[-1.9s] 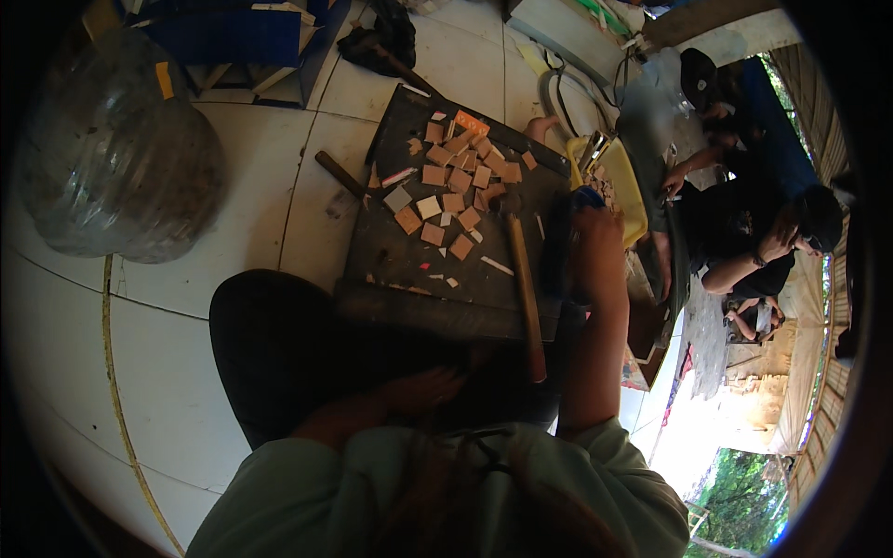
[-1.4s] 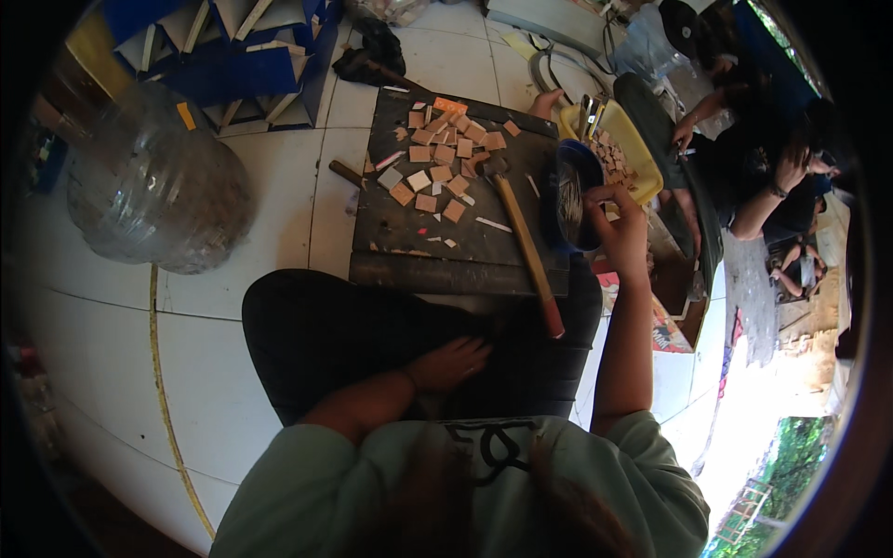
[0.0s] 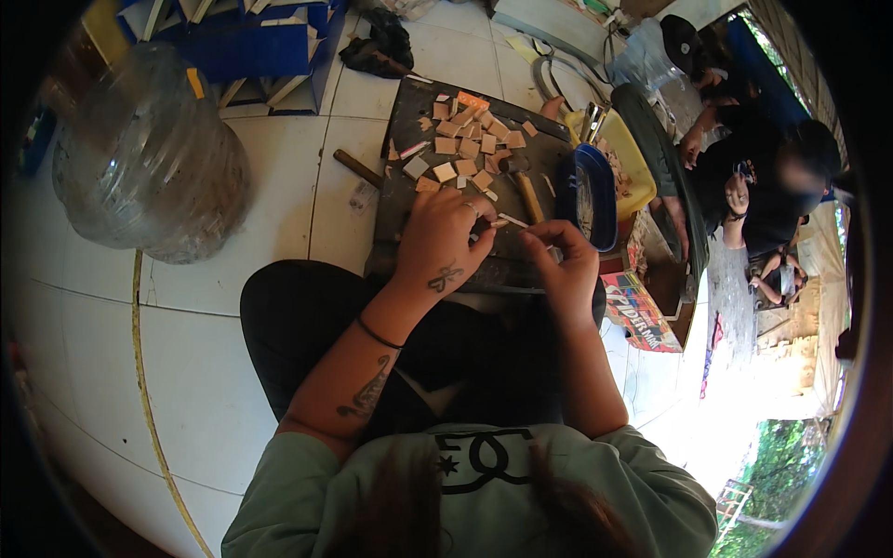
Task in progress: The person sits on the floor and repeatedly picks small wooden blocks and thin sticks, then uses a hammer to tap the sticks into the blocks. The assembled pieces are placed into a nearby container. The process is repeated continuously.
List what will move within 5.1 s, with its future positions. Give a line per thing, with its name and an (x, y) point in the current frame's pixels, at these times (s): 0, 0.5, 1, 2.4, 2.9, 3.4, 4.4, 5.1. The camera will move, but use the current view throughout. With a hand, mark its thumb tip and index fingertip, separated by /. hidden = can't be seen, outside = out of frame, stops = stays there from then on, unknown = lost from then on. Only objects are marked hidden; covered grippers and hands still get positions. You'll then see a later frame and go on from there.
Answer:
thin pale stick: hidden hidden (508, 217) (490, 223) (492, 220) stops
right hand: (527, 237)/(530, 231) (520, 218)/(525, 215) (525, 218)/(531, 215) (505, 217)/(512, 212) (504, 220)/(510, 212) (500, 220)/(506, 213) (505, 221)/(510, 217) (498, 219)/(505, 211)

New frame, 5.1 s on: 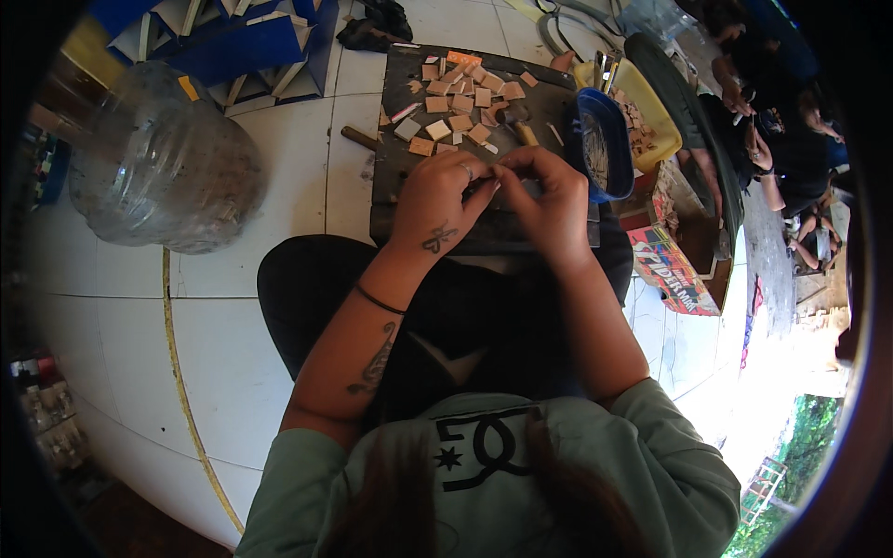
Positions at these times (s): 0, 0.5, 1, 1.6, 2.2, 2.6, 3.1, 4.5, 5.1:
wooden-handled hammer: (530, 139) (550, 186) (574, 194) (572, 209) (565, 221) (562, 203) (576, 205) (576, 205) (567, 194)
small square wooden block: (490, 176) (490, 176) (485, 175) (485, 175) (484, 177) (480, 178) (506, 267) (517, 267) (490, 171)
thin pale stick: (494, 169) hidden hidden hidden hidden hidden (511, 263) (539, 254) hidden
left hand: (492, 183)/(487, 176) (491, 179)/(481, 184) (485, 176)/(478, 181) (486, 175)/(478, 180) (485, 179)/(478, 182) (485, 180)/(480, 177) (504, 277)/(502, 271) (514, 271)/(517, 261) (490, 176)/(485, 172)
right hand: (499, 172)/(506, 163) (568, 249)/(574, 204) (595, 285)/(599, 235) (601, 296)/(606, 240) (595, 295)/(599, 240) (569, 258)/(576, 217) (520, 269)/(524, 255) (552, 243)/(556, 238) (585, 262)/(586, 225)

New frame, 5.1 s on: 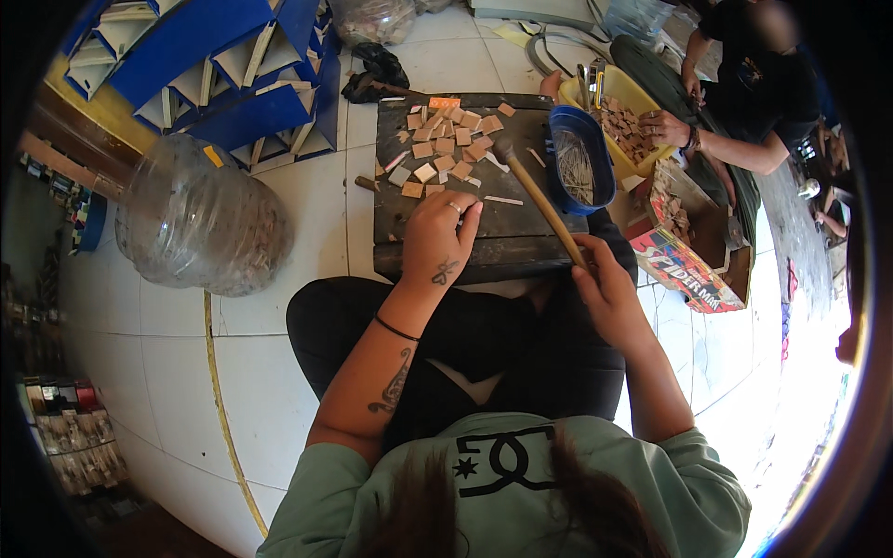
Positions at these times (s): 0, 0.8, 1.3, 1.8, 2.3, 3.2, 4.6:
wooden-handled hammer: (547, 212) (550, 213) (562, 210) (562, 203) (550, 226) (508, 190) (508, 190)
small square wooden block: (477, 202) hidden hidden hidden hidden (511, 293) hidden
thin pale stick: hidden hidden hidden hidden hidden (495, 279) (431, 129)
left hand: (478, 207)/(473, 204) (477, 210)/(475, 209) (477, 211)/(474, 210) (477, 211)/(474, 211) (478, 212)/(474, 211) (501, 296)/(505, 280) (421, 154)/(410, 146)
right hand: (578, 274)/(575, 239) (607, 302)/(594, 246) (609, 296)/(599, 239) (613, 294)/(604, 237) (604, 291)/(590, 241) (526, 305)/(523, 291) (562, 169)/(562, 161)

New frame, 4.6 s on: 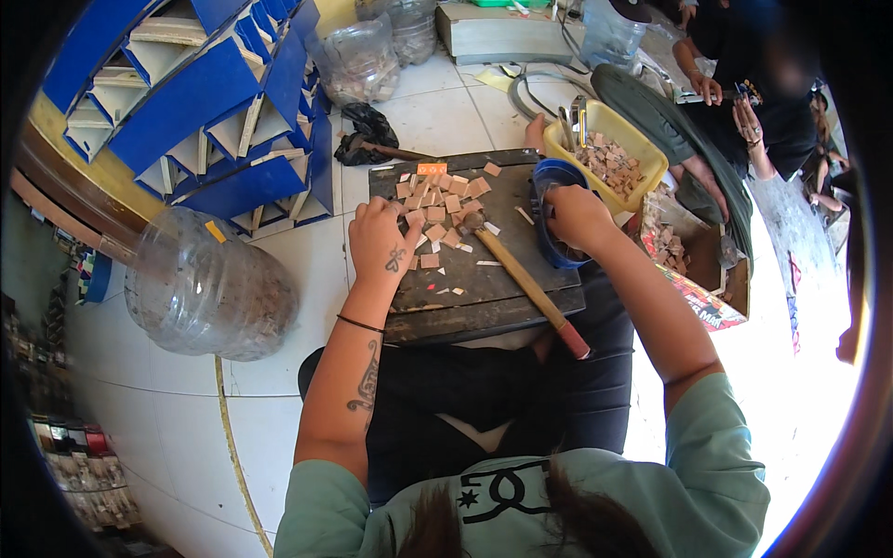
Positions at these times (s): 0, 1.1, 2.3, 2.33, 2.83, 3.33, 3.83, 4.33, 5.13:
wooden-handled hammer: (525, 282) (525, 282) (525, 282) (525, 282) (525, 282) (525, 282) (525, 282) (525, 282) (549, 277)
thin pale stick: hidden hidden hidden hidden (504, 278) (500, 281) (484, 290) (475, 286) (482, 279)
left hand: (413, 221)/(403, 214) (475, 299)/(467, 293) (472, 296)/(469, 284) (470, 295)/(466, 283) (475, 301)/(468, 292) (478, 302)/(471, 298) (478, 303)/(472, 297) (483, 299)/(476, 291) (485, 291)/(479, 296)
right hand: (551, 219)/(550, 211) (566, 201)/(558, 198) (508, 286)/(499, 272) (508, 288)/(499, 274) (511, 289)/(508, 275) (507, 286)/(505, 277) (493, 290)/(489, 281) (483, 292)/(476, 279) (588, 340)/(576, 315)

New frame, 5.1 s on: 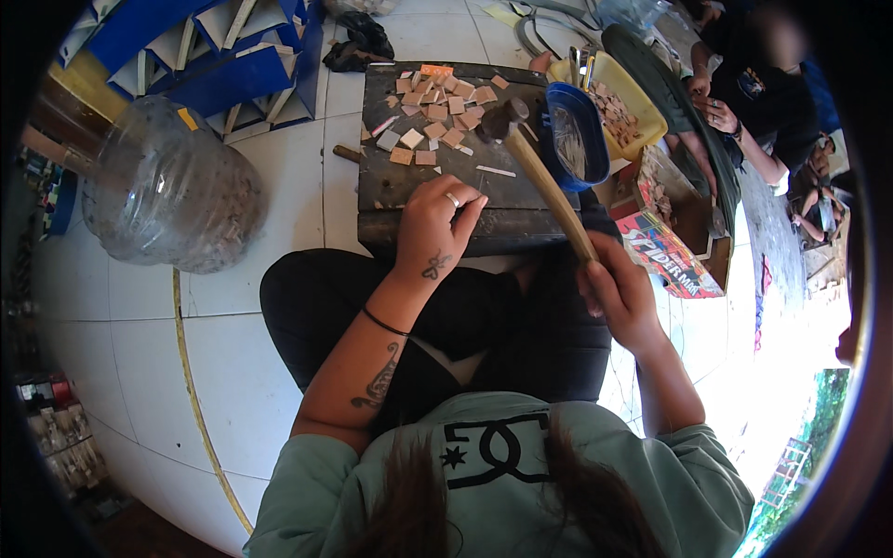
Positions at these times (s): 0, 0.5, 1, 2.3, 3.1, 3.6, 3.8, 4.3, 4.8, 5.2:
wooden-handled hammer: (553, 195) (569, 213) (576, 208) (578, 211) (559, 247) (550, 247) (579, 231) (579, 228) (556, 222) (558, 214)
small square wooden block: (481, 199) (482, 200) (481, 201) (483, 207) (465, 218) (465, 219) (462, 221) (485, 190) hidden hidden
thin pale stick: (481, 186) (483, 188) (483, 188) (482, 191) (483, 210) (477, 213) (486, 204) (481, 176) hidden hidden
left hand: (483, 199)/(475, 204) (481, 199)/(474, 201) (480, 201)/(472, 204) (486, 204)/(478, 203) (467, 219)/(466, 211) (467, 220)/(467, 213) (463, 220)/(460, 213) (483, 192)/(474, 196) stops
right hand: (590, 264)/(579, 238) (611, 298)/(606, 252) (617, 295)/(611, 250) (617, 294)/(606, 253) (579, 310)/(575, 262) (582, 312)/(575, 262) (595, 296)/(597, 249) (603, 302)/(601, 253) (609, 299)/(595, 240) (617, 301)/(602, 241)

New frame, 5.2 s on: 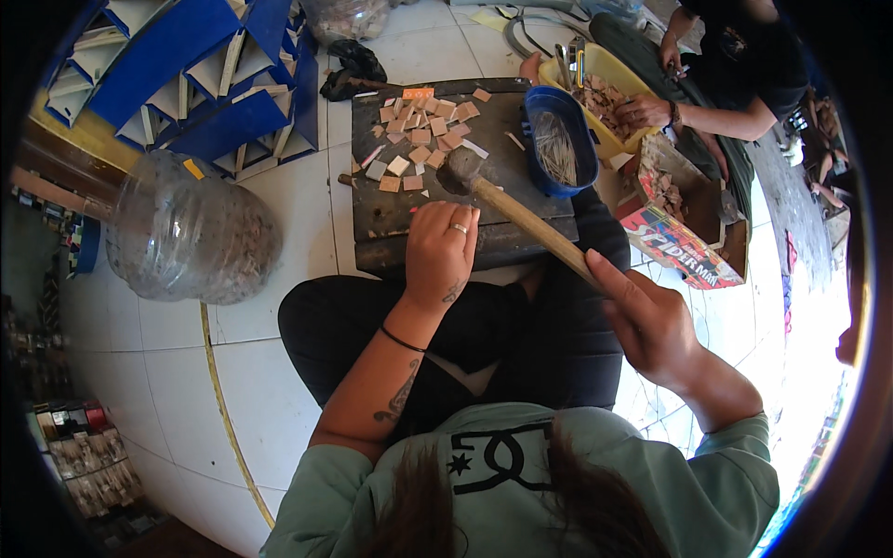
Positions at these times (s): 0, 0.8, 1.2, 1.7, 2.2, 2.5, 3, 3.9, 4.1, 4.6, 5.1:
wooden-handled hammer: (536, 227) (528, 196) (531, 210) stops
small square wooden block: hidden (475, 218) (532, 257) (618, 184) (762, 124) (689, 111) hidden hidden hidden hidden hidden
thin pale stick: hidden hidden hidden (595, 183) (768, 96) hidden hidden hidden hidden hidden hidden
left hand: (476, 215)/(470, 214) (474, 222)/(475, 214) (522, 252)/(527, 246) (398, 205)/(407, 202) (414, 217)/(409, 191) (418, 218)/(415, 195) (404, 200)/(384, 155) (369, 8)/outside (396, 9)/outside outside outside
right hand: (612, 307)/(586, 249) (553, 257)/(550, 208) (521, 281)/(528, 238) (610, 194)/(613, 172) (752, 124)/(777, 128) (682, 95)/(689, 82) (590, 230)/(602, 201) (578, 286)/(587, 254) stops

